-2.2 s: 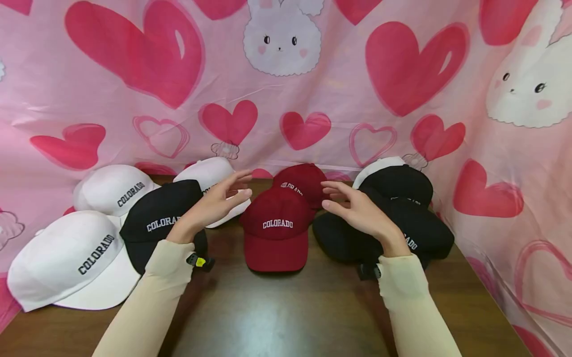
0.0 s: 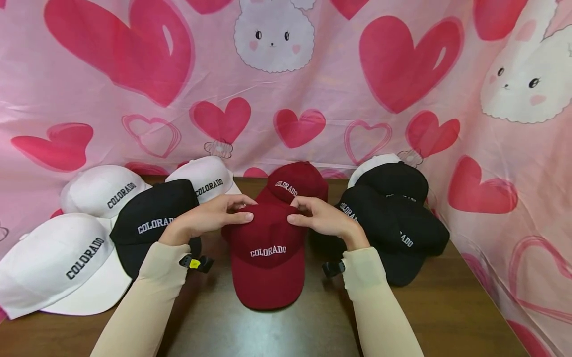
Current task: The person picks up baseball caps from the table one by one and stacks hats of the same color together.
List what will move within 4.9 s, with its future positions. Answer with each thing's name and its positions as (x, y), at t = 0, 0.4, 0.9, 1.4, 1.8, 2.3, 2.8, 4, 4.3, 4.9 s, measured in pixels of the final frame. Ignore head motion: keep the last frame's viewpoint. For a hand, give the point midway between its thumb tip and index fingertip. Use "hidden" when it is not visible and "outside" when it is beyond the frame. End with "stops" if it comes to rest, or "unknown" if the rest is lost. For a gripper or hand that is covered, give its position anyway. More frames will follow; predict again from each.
red Colorado baseball cap: (266, 256) (268, 263) (269, 273) stops
red Colorado baseball cap: (295, 184) (295, 184) (295, 184) (295, 184) (295, 184) (295, 184) (290, 189) (295, 164) (293, 163) (278, 208)
left hand: (254, 215) (260, 219) (262, 230) (261, 227) (258, 219) (258, 201) (259, 196) (248, 182) (240, 176) (242, 173)
right hand: (290, 221) (294, 226) (293, 236) (291, 232) (294, 216) (311, 176) (311, 173) (315, 145) (321, 142) (307, 177)

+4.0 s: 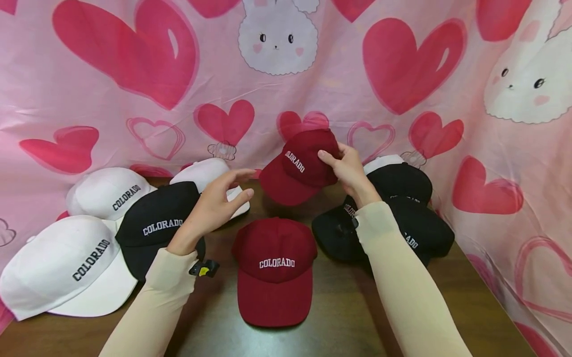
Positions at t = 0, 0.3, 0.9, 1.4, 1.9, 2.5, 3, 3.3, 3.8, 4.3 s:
red Colorado baseball cap: (300, 166) (300, 165) (286, 209) (277, 241) (279, 247) (279, 256) (278, 264) (276, 268) stops
left hand: (252, 183) (244, 177) (247, 175) (263, 192) (261, 207) (261, 219) (261, 229) (257, 233) (254, 236) (253, 237)
right hand: (319, 147) (324, 143) (312, 178) (300, 206) (300, 209) (299, 219) (298, 231) (296, 233) stops

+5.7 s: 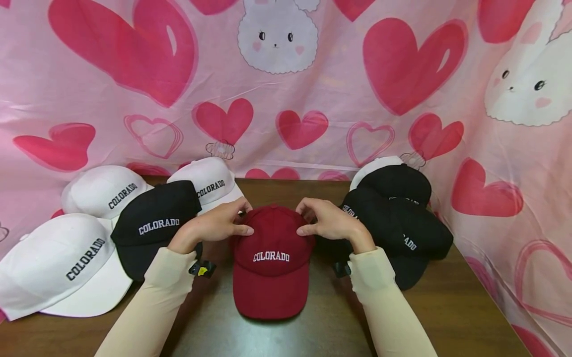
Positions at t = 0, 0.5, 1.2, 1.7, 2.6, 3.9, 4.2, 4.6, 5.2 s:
red Colorado baseball cap: (272, 261) (272, 255) (271, 245) (271, 244) (280, 247) stops
black Colorado baseball cap: (363, 213) (363, 213) (363, 213) (363, 213) (363, 213) (377, 231) (383, 235) (388, 227) (400, 240)
left hand: (250, 226) (252, 222) (250, 212) (251, 210) (270, 205) (280, 210) (282, 212) (302, 213) (346, 190)
right hand: (297, 226) (297, 221) (293, 211) (294, 210) (386, 194) (407, 216) (414, 214) (405, 198) (400, 202)

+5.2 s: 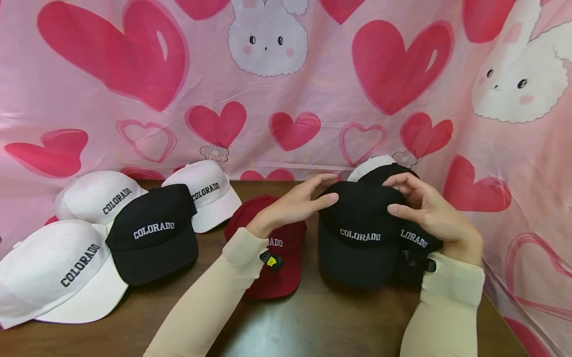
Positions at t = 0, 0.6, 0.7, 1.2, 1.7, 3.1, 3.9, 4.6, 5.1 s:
black Colorado baseball cap: (360, 234) (359, 248) (358, 249) (353, 249) (353, 244) (356, 246) (349, 242) (351, 246) (351, 246)
left hand: (338, 189) (339, 211) (340, 211) (337, 208) (339, 202) (332, 208) (328, 206) (340, 200) (364, 210)
right hand: (390, 200) (382, 206) (382, 207) (377, 207) (377, 198) (371, 209) (364, 205) (420, 184) (447, 195)

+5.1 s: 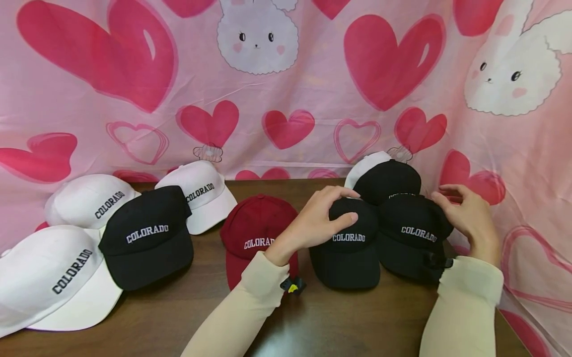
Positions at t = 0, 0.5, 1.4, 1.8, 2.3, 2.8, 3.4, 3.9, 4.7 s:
black Colorado baseball cap: (415, 236) (415, 236) (411, 240) (409, 224) hidden (388, 204) (357, 219) (352, 224) (355, 233)
left hand: (358, 208) (374, 226) (368, 224) (364, 217) (352, 200) (343, 184) (343, 190) (339, 205) (332, 191)
right hand: (442, 190) (444, 199) (453, 203) (460, 189) (473, 172) (443, 163) (392, 172) (382, 178) (392, 193)

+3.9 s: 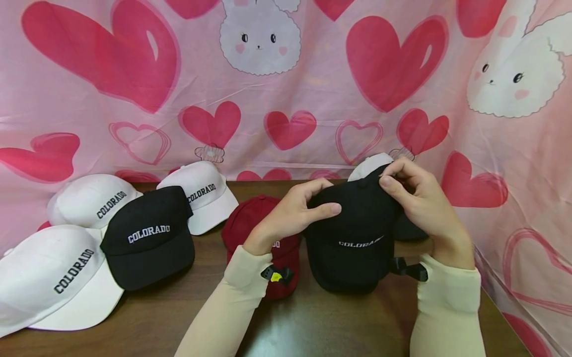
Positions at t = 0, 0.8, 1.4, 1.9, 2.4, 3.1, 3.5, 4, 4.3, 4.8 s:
black Colorado baseball cap: (355, 227) (355, 237) (350, 238) (348, 243) (347, 245) (346, 246) (349, 248) stops
left hand: (341, 207) (334, 193) (333, 196) (332, 201) (331, 204) (330, 208) stops
right hand: (384, 180) (394, 194) (380, 205) (376, 212) (376, 218) (380, 217) (381, 217) (383, 218) (384, 218) (387, 213)

